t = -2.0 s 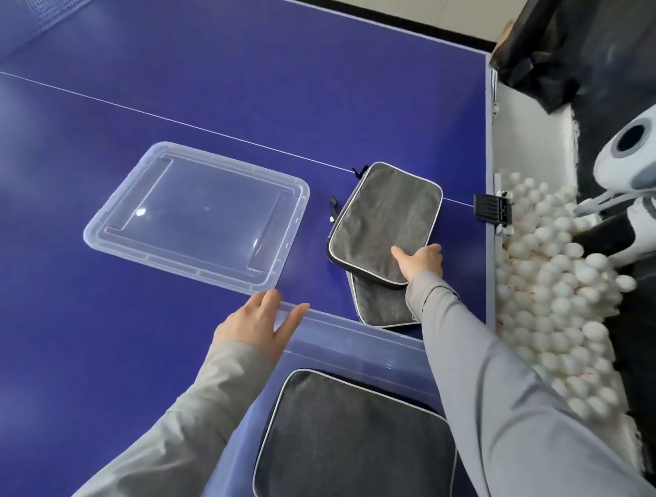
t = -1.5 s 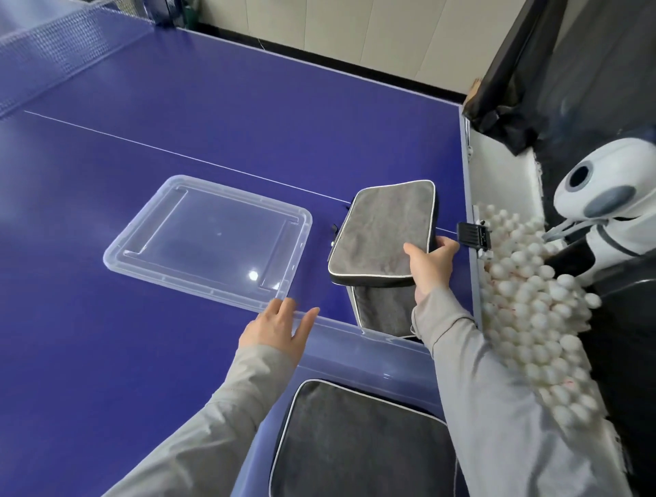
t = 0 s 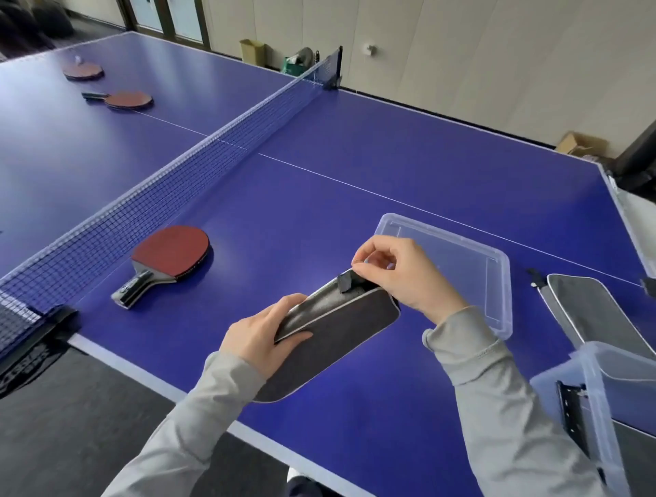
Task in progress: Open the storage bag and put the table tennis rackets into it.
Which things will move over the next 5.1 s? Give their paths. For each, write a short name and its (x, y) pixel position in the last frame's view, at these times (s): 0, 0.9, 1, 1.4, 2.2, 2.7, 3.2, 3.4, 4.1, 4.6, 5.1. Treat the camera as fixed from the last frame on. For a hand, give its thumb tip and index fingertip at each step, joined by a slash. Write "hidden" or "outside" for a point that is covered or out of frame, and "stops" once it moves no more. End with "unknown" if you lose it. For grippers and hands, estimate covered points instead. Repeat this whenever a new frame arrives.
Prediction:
gray zippered racket bag: (323, 336) (246, 258) (243, 252) (262, 235) (287, 213) (282, 224) (302, 259) (306, 271) (291, 321) (294, 328) (293, 327)
left hand: (311, 325)/(302, 293) (237, 233)/(236, 217) (231, 226)/(233, 210) (247, 211)/(243, 205) (266, 209)/(250, 213) (253, 214)/(239, 223) (286, 245)/(285, 252) (304, 267)/(295, 253) (224, 298)/(226, 283) (280, 314)/(274, 297) (277, 314)/(273, 295)
right hand: (354, 264)/(354, 268) (352, 236)/(346, 233) (350, 237)/(344, 235) (340, 252)/(336, 252) (279, 293)/(277, 297) (283, 280)/(282, 289) (340, 265)/(319, 263) (335, 286)/(329, 272) (367, 358)/(370, 348) (323, 334)/(343, 320) (322, 329)/(343, 323)

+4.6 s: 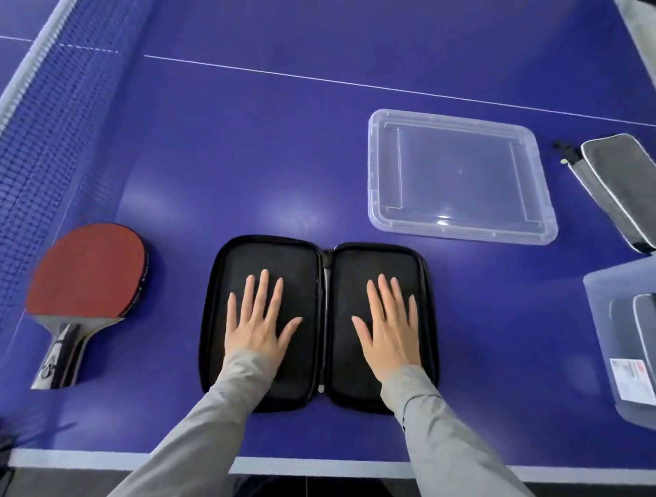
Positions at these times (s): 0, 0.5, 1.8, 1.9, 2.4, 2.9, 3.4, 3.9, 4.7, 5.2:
gray zippered racket bag: (321, 323) (318, 321) (314, 325) (314, 325) (314, 325) (314, 325) (314, 325) (314, 325) (393, 331) (382, 327)
red table tennis racket: (85, 285) (85, 285) (64, 284) (59, 284) (147, 265) (396, 308) (422, 313) (476, 338) (476, 338) hidden
left hand: (295, 313)/(272, 285) (289, 312)/(270, 282) (92, 346)/(73, 347) (92, 344)/(72, 348) (179, 323)/(164, 335) (368, 352)/(351, 352) (385, 352)/(364, 352) (317, 355)/(280, 346) (412, 429)/(412, 374) (376, 352)/(333, 322)
right hand: (358, 316)/(373, 286) (355, 310)/(372, 287) (382, 345)/(395, 316) (385, 348)/(398, 319) (412, 353)/(429, 325) (434, 346)/(437, 339) (428, 360)/(432, 340) (453, 356)/(449, 348) (470, 346)/(462, 314) (430, 340)/(443, 322)

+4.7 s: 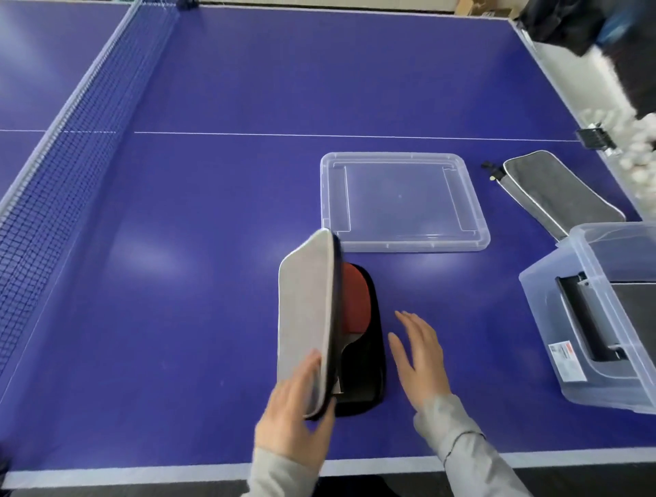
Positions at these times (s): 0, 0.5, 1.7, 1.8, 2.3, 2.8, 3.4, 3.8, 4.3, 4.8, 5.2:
gray zippered racket bag: (323, 326) (336, 334) (346, 317) (341, 301) (326, 262) (317, 261) (324, 259) (336, 283) (335, 297) (303, 318) (293, 324)
left hand: (334, 403)/(326, 354) (319, 351)/(287, 332) (329, 305)/(303, 305) (319, 291)/(297, 297) (309, 261)/(283, 274) (306, 259)/(276, 275) (303, 251)/(274, 257) (308, 272)/(288, 261) (310, 289)/(292, 254) (285, 324)/(280, 269) (287, 323)/(302, 268)
right hand: (392, 335)/(394, 312) (375, 340)/(387, 324) (398, 335)/(412, 319) (390, 353)/(402, 345) (346, 343)/(355, 349) (348, 341)/(354, 347) (394, 332)/(396, 341) (430, 317)/(429, 318) (412, 285)/(411, 282) (415, 269)/(414, 265) (376, 255)/(378, 255)

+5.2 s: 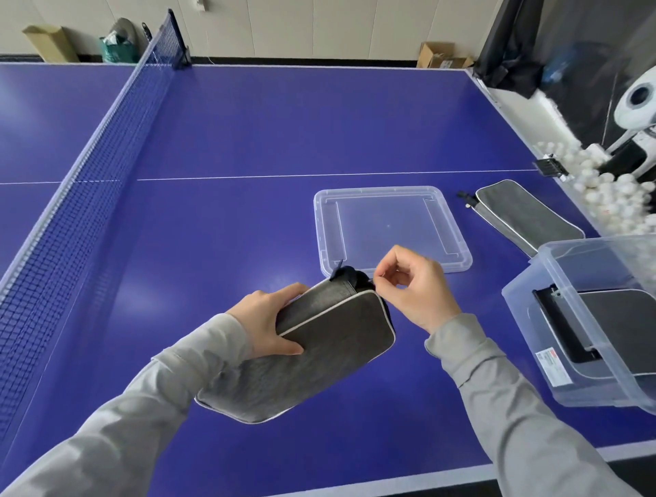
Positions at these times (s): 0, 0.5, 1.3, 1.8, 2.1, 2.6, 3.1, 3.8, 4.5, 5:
gray zippered racket bag: (308, 348) (308, 348) (285, 265) (332, 308) (388, 344) (630, 458) outside outside (642, 325) outside
left hand: (305, 347)/(314, 297) (307, 345)/(303, 298) (272, 286)/(258, 274) (231, 273)/(261, 262) (312, 327)/(310, 291) (493, 401)/(472, 353) outside/(652, 352) outside/(599, 287) (593, 340)/(548, 315) (601, 335)/(553, 301)
right hand: (379, 281)/(382, 280) (361, 274)/(360, 263) (343, 296)/(356, 290) (404, 337)/(415, 322) (468, 366)/(476, 351) outside outside outside outside outside

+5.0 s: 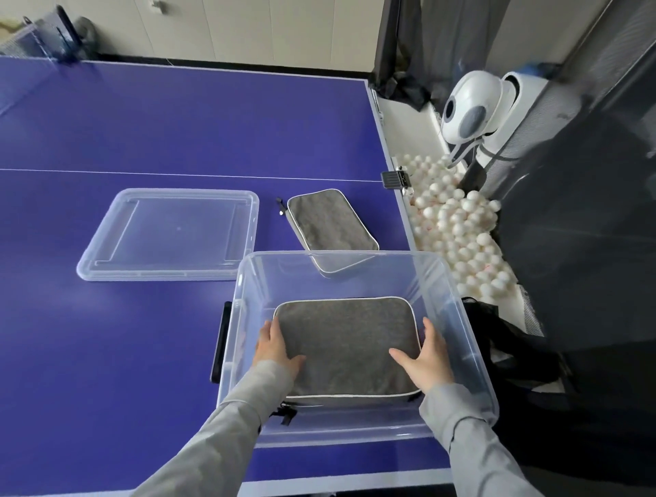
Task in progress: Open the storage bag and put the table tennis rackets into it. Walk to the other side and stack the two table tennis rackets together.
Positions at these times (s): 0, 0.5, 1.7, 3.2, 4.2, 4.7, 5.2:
gray zippered racket bag: (346, 346) (335, 357) hidden hidden hidden hidden hidden
left hand: (303, 355)/(273, 315) (270, 319)/(244, 286) outside unknown
right hand: (391, 351)/(424, 318) (347, 312)/(363, 282) outside outside outside outside outside

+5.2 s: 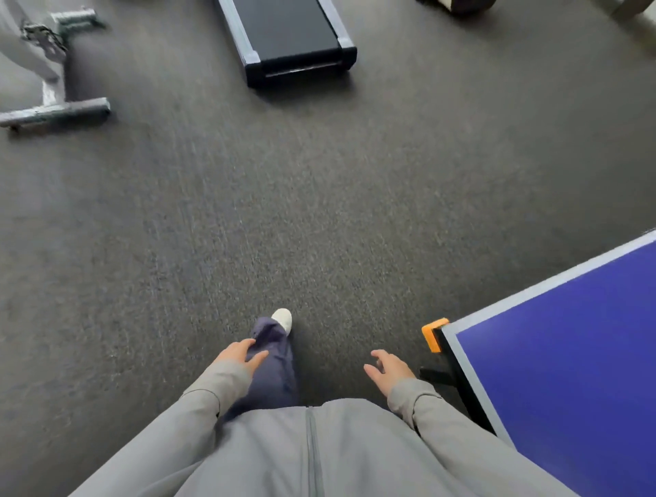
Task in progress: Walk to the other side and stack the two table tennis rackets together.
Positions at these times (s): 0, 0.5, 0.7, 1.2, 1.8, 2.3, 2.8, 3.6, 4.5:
left hand: (266, 351)/(254, 339) (300, 192)/(292, 189) (339, 169)/(329, 167) (438, 120)/(432, 121) (506, 80)/(499, 83) (621, 99)/(615, 102) outside outside outside
right hand: (366, 366)/(372, 353) (382, 230)/(389, 230) (413, 215)/(419, 220) (484, 184)/(487, 194) (549, 140)/(550, 152) (639, 159)/(638, 173) outside outside outside

